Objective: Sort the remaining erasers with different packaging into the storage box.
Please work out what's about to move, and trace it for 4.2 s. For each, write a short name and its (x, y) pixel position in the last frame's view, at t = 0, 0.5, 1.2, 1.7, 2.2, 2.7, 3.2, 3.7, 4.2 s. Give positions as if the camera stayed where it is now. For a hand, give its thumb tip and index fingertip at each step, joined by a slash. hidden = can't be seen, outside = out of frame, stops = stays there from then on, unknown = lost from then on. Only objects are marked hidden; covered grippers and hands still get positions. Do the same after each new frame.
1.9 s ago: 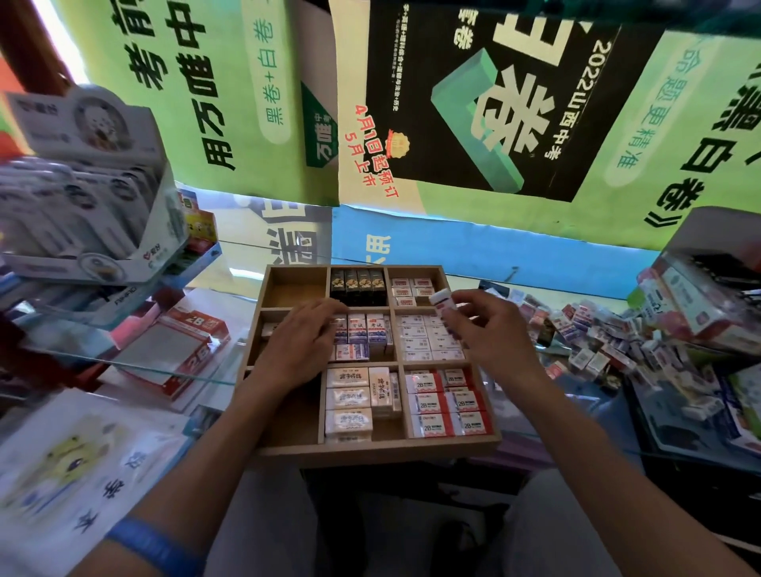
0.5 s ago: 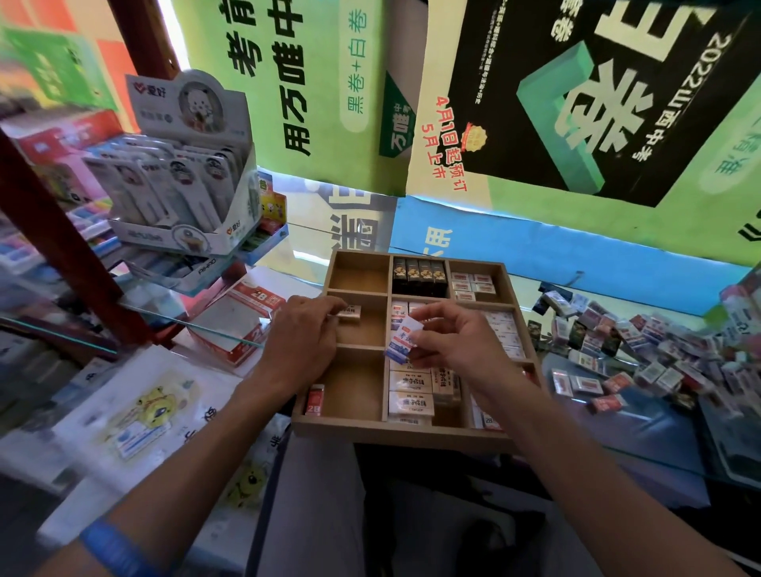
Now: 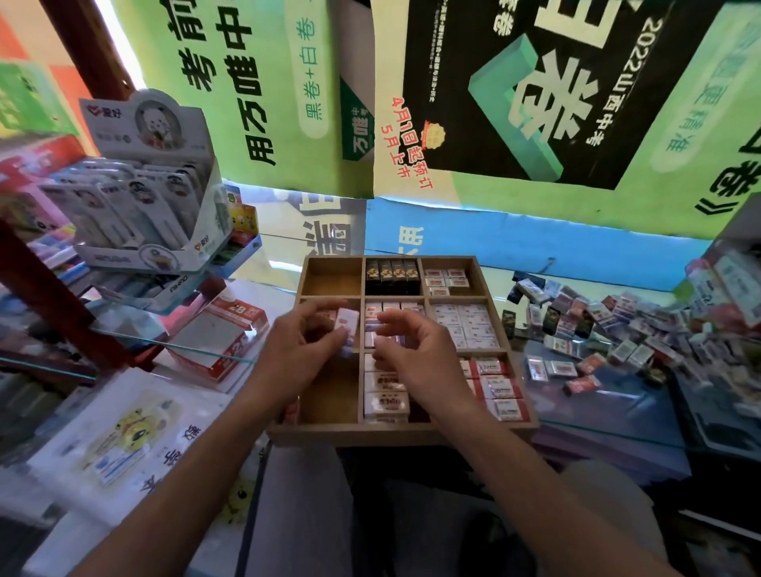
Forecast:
white and blue eraser: (346, 327) (326, 277) (328, 282) (330, 286) (330, 286) hidden hidden hidden hidden
black eraser: (527, 278) (527, 278) (527, 278) (527, 278) (527, 278) (460, 275) (404, 289) (405, 265) (396, 264)
left hand: (343, 322)/(342, 297) (326, 277)/(324, 269) (361, 286)/(360, 283) (451, 335)/(442, 324) (451, 335)/(444, 321) (374, 303)/(374, 290) (340, 305)/(342, 287) stops
right hand: (376, 337)/(375, 314) (384, 338)/(380, 310) (435, 322)/(426, 311) (543, 311)/(539, 294) (507, 323)/(512, 312) (469, 276)/(465, 272) (407, 278)/(411, 265) (398, 259)/(392, 251) (391, 273)/(389, 247)

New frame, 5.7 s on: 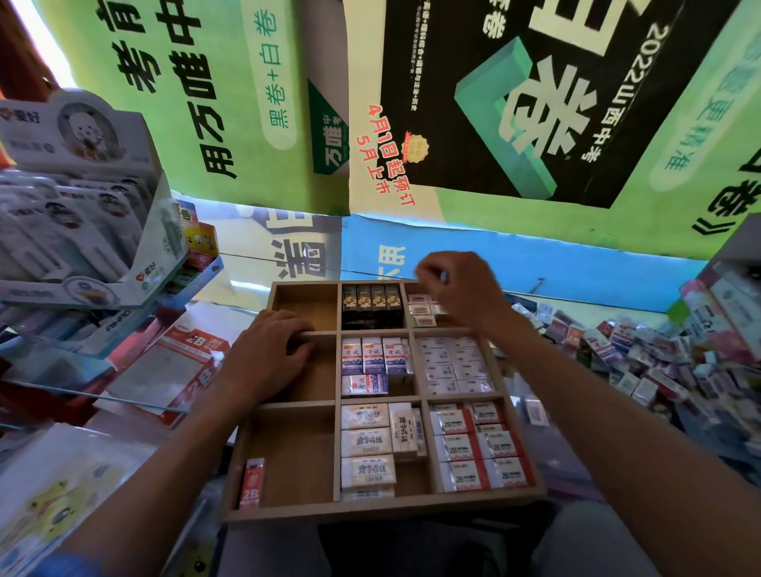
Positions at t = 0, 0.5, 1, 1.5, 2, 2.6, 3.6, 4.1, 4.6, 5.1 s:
black eraser: (512, 316) (512, 316) (505, 313) (484, 300) (438, 337) hidden (358, 317) stops
right hand: (417, 271)/(416, 279) (510, 305)/(520, 316) (506, 317)/(503, 304) (478, 316)/(477, 285) (433, 347)/(421, 311) (381, 317)/(371, 319) (376, 325)/(371, 332) (490, 337)/(482, 316) (492, 336)/(497, 325) (506, 332)/(506, 326)

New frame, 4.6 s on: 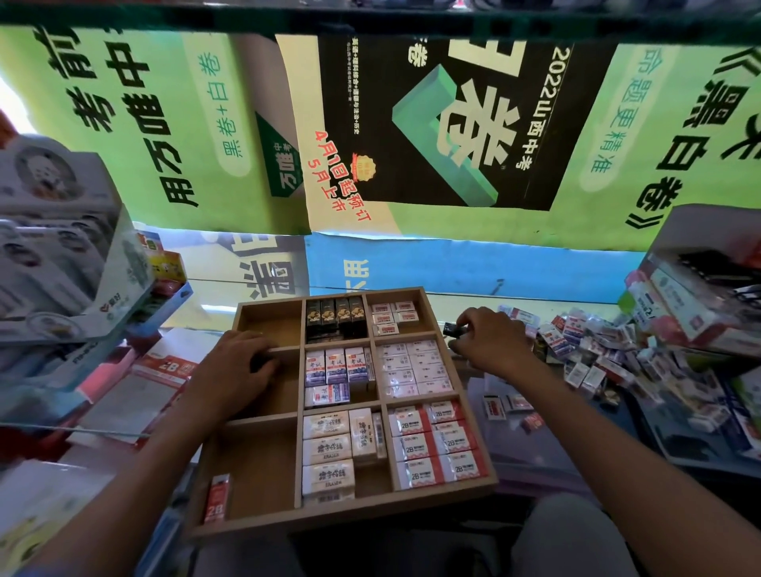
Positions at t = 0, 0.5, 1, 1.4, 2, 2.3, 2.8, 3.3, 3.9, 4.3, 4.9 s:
black eraser: (454, 330) (459, 332) (449, 315) (373, 310) (335, 333) (321, 332) (321, 332) (321, 332) (321, 332) hidden hidden
black eraser: hidden hidden hidden hidden hidden hidden hidden (450, 326) (395, 316) (324, 326) (321, 333)
black eraser: (503, 347) (503, 347) (503, 347) (503, 347) (503, 347) (503, 347) (503, 347) (503, 347) (503, 347) (503, 347) (492, 334)
right hand: (451, 338)/(457, 327) (464, 334)/(463, 328) (460, 325)/(458, 322) (380, 312)/(376, 296) (334, 337)/(331, 331) (330, 347)/(331, 333) (448, 327)/(449, 315) (442, 329)/(449, 323) (394, 324)/(385, 311) (329, 323)/(321, 319) (499, 337)/(515, 343)

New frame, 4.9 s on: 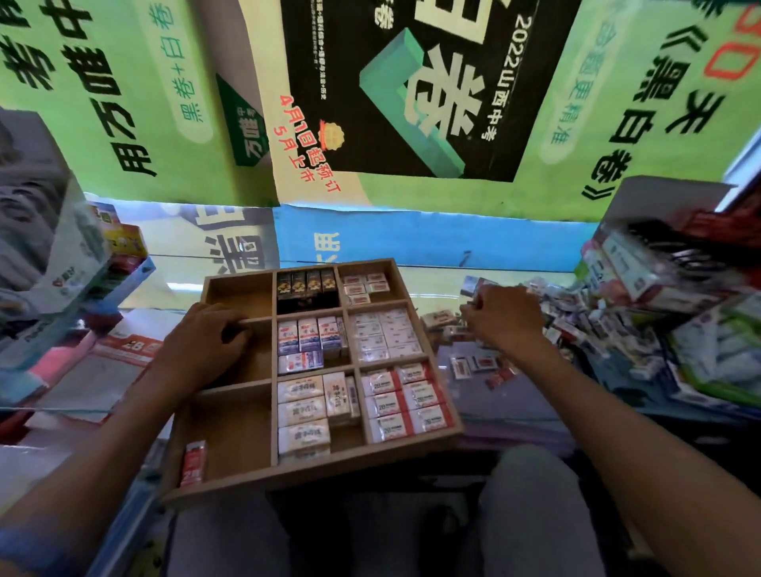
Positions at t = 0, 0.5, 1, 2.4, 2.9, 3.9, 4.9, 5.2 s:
black eraser: (458, 300) (452, 292) (400, 286) (295, 301) (295, 301) (295, 301) hidden hidden
black eraser: hidden hidden hidden hidden hidden (456, 296) (314, 298) (304, 305)
right hand: (466, 304)/(481, 308) (446, 300)/(462, 302) (394, 300)/(396, 269) (434, 298)/(430, 298) (495, 312)/(506, 325) (448, 303)/(445, 288) (321, 303)/(309, 296) (304, 304)/(297, 305)

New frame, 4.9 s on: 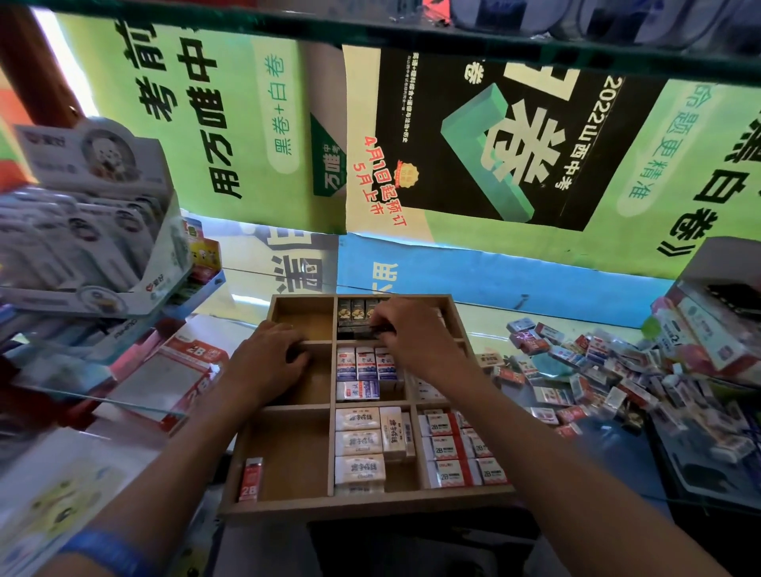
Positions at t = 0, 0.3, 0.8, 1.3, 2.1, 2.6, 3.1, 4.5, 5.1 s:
black eraser: (371, 327) (360, 332) (353, 325) stops
white eraser with red-framed label: (518, 418) (518, 418) (518, 418) (516, 415) (513, 410) (447, 316) (431, 324) (434, 330) (436, 330)
left hand: (310, 349)/(307, 345) (310, 349)/(308, 342) (309, 350)/(306, 342) (301, 351)/(302, 336) (431, 394)/(418, 377) (413, 364)/(403, 345) stops
right hand: (381, 334)/(370, 326) (364, 332)/(356, 332) (347, 336)/(357, 332) (473, 354)/(461, 353) (508, 425)/(524, 424) (443, 323)/(441, 317) (436, 329)/(433, 330) (420, 331)/(421, 326) (423, 329)/(438, 347)

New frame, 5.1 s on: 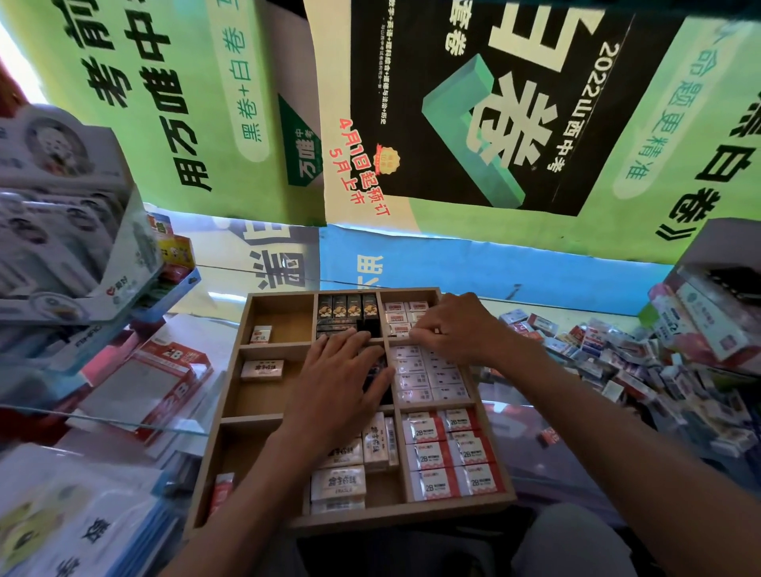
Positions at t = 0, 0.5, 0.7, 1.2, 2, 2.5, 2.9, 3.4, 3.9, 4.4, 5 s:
right hand: (408, 326)/(425, 345) (415, 324)/(406, 335) (434, 324)/(426, 321) (440, 333)/(424, 317) (538, 347)/(525, 322) (497, 370)/(500, 367) (543, 337)/(536, 326) (589, 410)/(561, 393) (529, 359)/(523, 331) (548, 346)/(540, 326) (527, 352)/(528, 332)

